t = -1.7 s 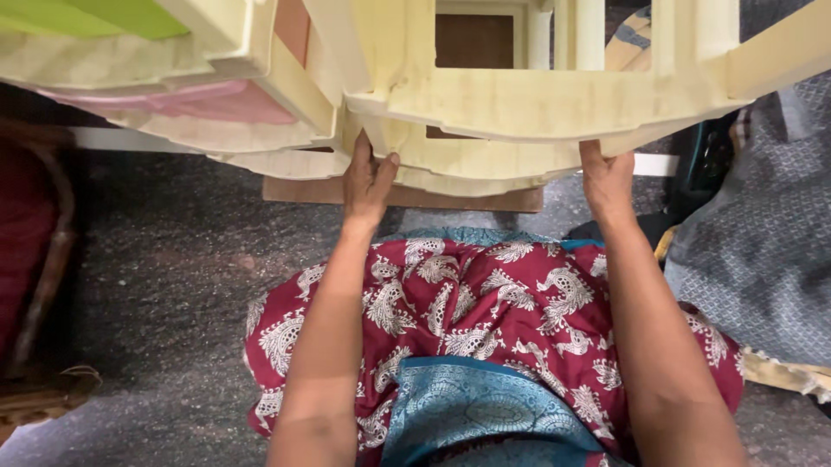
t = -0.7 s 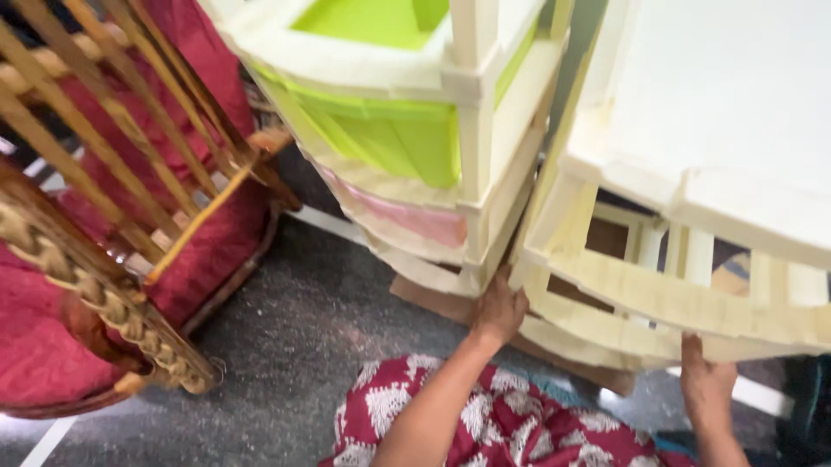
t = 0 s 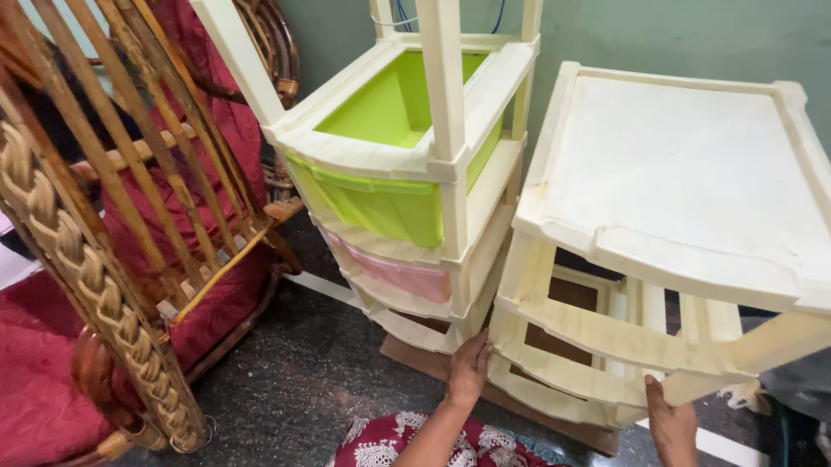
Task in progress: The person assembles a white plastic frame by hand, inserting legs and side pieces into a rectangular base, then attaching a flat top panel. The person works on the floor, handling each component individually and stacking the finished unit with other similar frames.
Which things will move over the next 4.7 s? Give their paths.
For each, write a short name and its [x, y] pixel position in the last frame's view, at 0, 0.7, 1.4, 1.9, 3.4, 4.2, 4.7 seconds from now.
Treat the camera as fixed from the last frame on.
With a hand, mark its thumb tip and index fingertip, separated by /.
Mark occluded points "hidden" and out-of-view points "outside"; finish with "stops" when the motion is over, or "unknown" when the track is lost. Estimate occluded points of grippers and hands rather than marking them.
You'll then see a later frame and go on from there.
white plastic frame with flat top: [649, 246] [645, 265] [656, 272] [623, 261] [604, 273] outside [689, 292]
left hand: [487, 346]/[484, 331] [509, 360]/[491, 331] [513, 356]/[495, 326] [510, 352]/[498, 325] [507, 368]/[497, 349] [617, 387]/[602, 351] [528, 372]/[517, 342]
right hand: [649, 378]/[654, 378] [662, 392]/[672, 388] [594, 345]/[615, 324] [760, 209]/[811, 146] [669, 390]/[671, 380] [830, 439]/outside [696, 404]/[713, 394]

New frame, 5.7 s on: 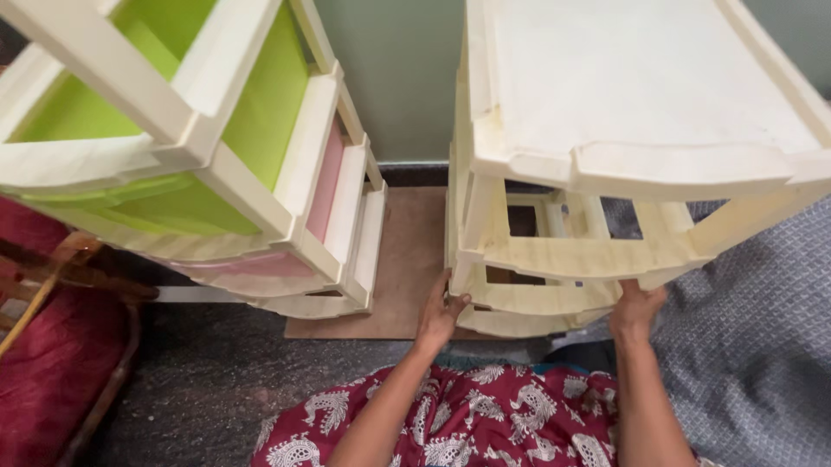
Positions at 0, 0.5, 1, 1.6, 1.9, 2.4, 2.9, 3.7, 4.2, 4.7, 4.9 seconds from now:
white plastic frame with flat top: [617, 169] [544, 178] [487, 175] [502, 171] [499, 178] [611, 175] [675, 176] [670, 174] [641, 175] [548, 167] [548, 167]
left hand: [466, 297]/[449, 271] [415, 302]/[393, 272] [387, 296]/[374, 278] [338, 297]/[314, 282] [351, 302]/[327, 278] [350, 302]/[324, 279] [351, 302]/[330, 277] [349, 302]/[328, 279] [342, 303]/[323, 281] [251, 291]/[196, 296] [245, 290]/[204, 291]
right hand: [621, 267]/[631, 255] [567, 268]/[576, 255] [527, 273]/[533, 261] [533, 283]/[549, 252] [539, 267]/[544, 253] [630, 261]/[629, 256] [699, 256]/[697, 252] [712, 245]/[722, 241] [691, 260]/[718, 248] [381, 300]/[384, 267] [303, 267]/[318, 233]

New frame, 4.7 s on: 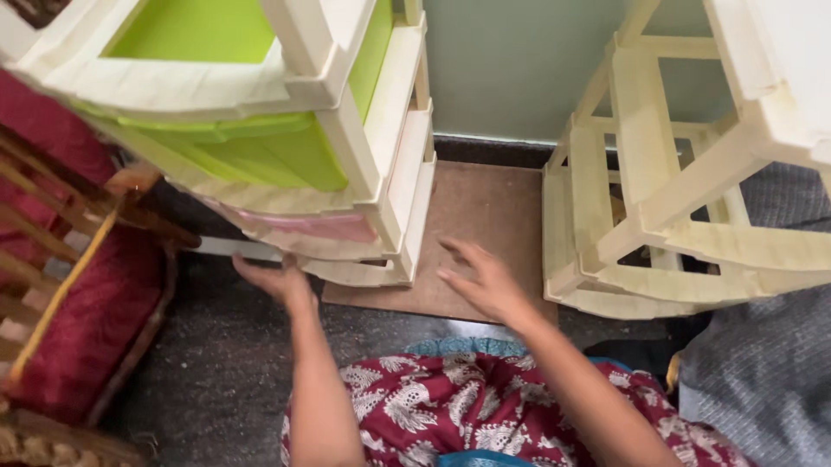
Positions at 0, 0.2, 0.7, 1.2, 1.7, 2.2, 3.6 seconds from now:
white rack with green and pink drawers: [260, 130] [238, 134] [309, 139] [425, 145] [354, 134] [345, 113] [337, 109]
white plastic leg: [299, 36] [299, 36] [460, 18] outside outside outside outside
left hand: [293, 257]/[237, 257] [285, 255]/[243, 253] [291, 248]/[256, 237] [341, 258]/[324, 250] [288, 254]/[234, 233] [360, 158]/[308, 66] [325, 125]/[279, 92]
right hand: [443, 278]/[445, 243] [358, 236]/[375, 202] [415, 234]/[420, 223] [485, 236]/[490, 218] [502, 192]/[514, 175] outside outside

